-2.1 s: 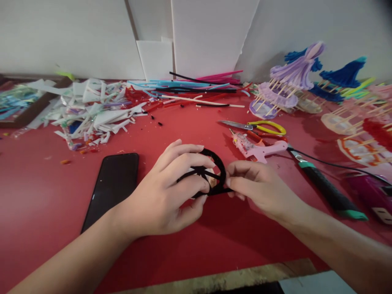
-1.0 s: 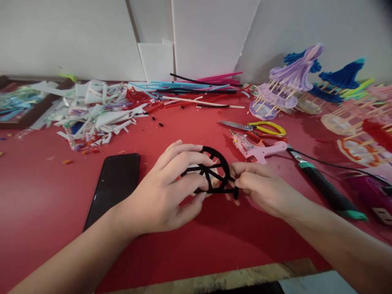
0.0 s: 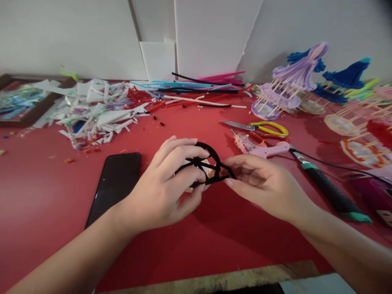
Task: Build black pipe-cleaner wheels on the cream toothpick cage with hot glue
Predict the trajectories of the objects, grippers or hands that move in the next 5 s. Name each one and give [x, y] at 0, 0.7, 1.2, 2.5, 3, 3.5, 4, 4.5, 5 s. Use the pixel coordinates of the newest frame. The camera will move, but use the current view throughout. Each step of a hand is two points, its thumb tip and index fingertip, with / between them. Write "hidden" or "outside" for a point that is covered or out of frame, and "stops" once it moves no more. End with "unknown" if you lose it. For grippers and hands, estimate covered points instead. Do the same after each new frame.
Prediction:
pink hot glue gun: [257, 149] [257, 149] [257, 149] [305, 173] [284, 195] [274, 197] [277, 197] [285, 195] [295, 189]
right hand: [224, 180]/[221, 166] [228, 182]/[229, 173] [230, 185]/[233, 186] [268, 177]/[263, 169] [270, 181]/[261, 181] [263, 177]/[257, 182] [264, 173]/[262, 182] [271, 171]/[271, 181] [277, 176]/[281, 179]

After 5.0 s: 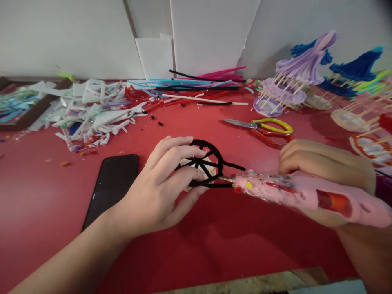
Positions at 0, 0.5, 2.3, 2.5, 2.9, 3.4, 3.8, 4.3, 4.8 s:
pink hot glue gun: [303, 194] [309, 187] [273, 154] [263, 157] stops
left hand: [198, 185]/[202, 179] [197, 185]/[201, 180] [197, 186]/[203, 180] [199, 185]/[203, 181] [199, 186]/[203, 180] [200, 187]/[204, 181] [199, 187]/[204, 181] [202, 190]/[207, 180] [201, 190]/[207, 186]
right hand: [282, 178]/[287, 181] [288, 176]/[293, 179] [281, 154]/[267, 144] [283, 148]/[262, 143] [237, 187]/[236, 187] [234, 177]/[235, 176] [234, 177]/[236, 176] [227, 193]/[231, 194] [227, 188]/[230, 192]

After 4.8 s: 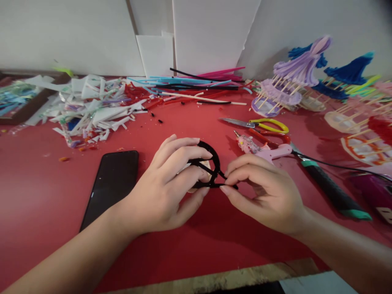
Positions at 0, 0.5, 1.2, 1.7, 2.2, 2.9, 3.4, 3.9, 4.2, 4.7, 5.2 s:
left hand: [200, 185]/[206, 181] [201, 185]/[207, 183] [199, 186]/[206, 179] [200, 184]/[207, 181] [199, 180]/[205, 177] [200, 179]/[204, 176] [200, 178]/[204, 177] [199, 178]/[201, 175] [199, 179]/[202, 177] [199, 179]/[204, 177] [199, 183]/[208, 181]
right hand: [225, 183]/[228, 187] [224, 178]/[226, 183] [225, 183]/[227, 192] [227, 181]/[226, 190] [223, 182]/[222, 188] [221, 186]/[218, 189] [218, 194]/[215, 196] [228, 186]/[228, 179] [227, 182]/[227, 183] [223, 186]/[222, 184] [233, 179]/[225, 174]

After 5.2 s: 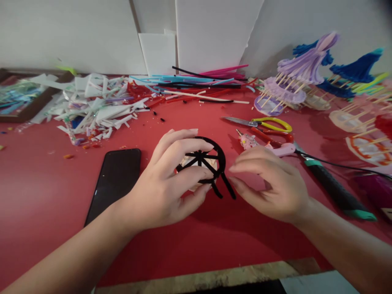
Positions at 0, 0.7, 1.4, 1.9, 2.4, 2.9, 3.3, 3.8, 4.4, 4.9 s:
black pipe-cleaner wheel on cream toothpick cage: [201, 159] [209, 169] [218, 170] [217, 168] [218, 170] [223, 164] [226, 160] [228, 159] [231, 162] [232, 161]
left hand: [201, 181]/[211, 179] [204, 193]/[213, 193] [201, 191]/[214, 189] [199, 190]/[212, 189] [198, 193]/[213, 190] [200, 182]/[210, 183] [215, 189]/[206, 178] [205, 181]/[205, 185] [200, 175]/[207, 173] [201, 178]/[208, 173]
right hand: [235, 177]/[227, 172] [234, 190]/[224, 185] [228, 196]/[223, 190] [229, 194]/[224, 190] [226, 194]/[225, 192] [225, 182]/[227, 183] [227, 175]/[229, 178] [225, 175]/[228, 177] [218, 179]/[224, 178] [222, 175]/[224, 178]

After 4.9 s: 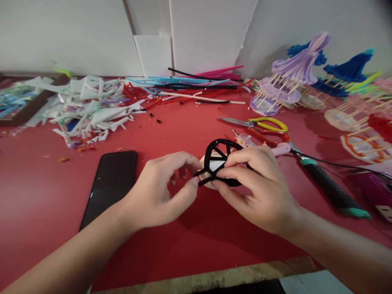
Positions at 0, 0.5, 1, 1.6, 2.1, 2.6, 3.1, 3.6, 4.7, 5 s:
left hand: [196, 180]/[202, 175] [205, 181]/[201, 183] [201, 182]/[200, 182] [202, 183]/[201, 181] [202, 180]/[201, 181] [204, 181]/[203, 181] [206, 180]/[206, 181] [204, 177]/[207, 178] [200, 175]/[202, 171] [200, 175]/[204, 176]
right hand: [217, 177]/[219, 179] [216, 177]/[220, 178] [224, 181]/[223, 172] [219, 184]/[214, 168] [216, 181]/[212, 173] [217, 180]/[214, 176] stops

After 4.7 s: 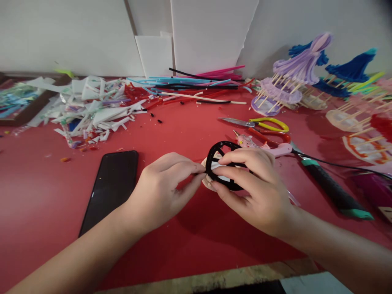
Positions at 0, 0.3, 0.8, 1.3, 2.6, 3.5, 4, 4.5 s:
black pipe-cleaner wheel on cream toothpick cage: [228, 166] [228, 166] [227, 168] [226, 166] [211, 150] [206, 148] [197, 144] [190, 152]
pink hot glue gun: [260, 147] [260, 147] [260, 147] [260, 147] [260, 147] [260, 147] [271, 152] hidden
scissors with yellow and red handles: [252, 124] [252, 124] [252, 124] [252, 124] [248, 124] [252, 162] [233, 169] [233, 169]
left hand: [201, 175]/[203, 171] [201, 175]/[206, 177] [200, 177]/[203, 178] [194, 174]/[197, 177] [182, 161]/[187, 162] [179, 161]/[179, 169] [174, 159]/[172, 168] [169, 176]/[170, 184]
right hand: [215, 179]/[215, 175] [216, 179]/[216, 175] [213, 183]/[213, 177] [297, 143]/[296, 136] [272, 131]/[262, 129] [259, 186]/[261, 184] [283, 170]/[265, 157] unknown

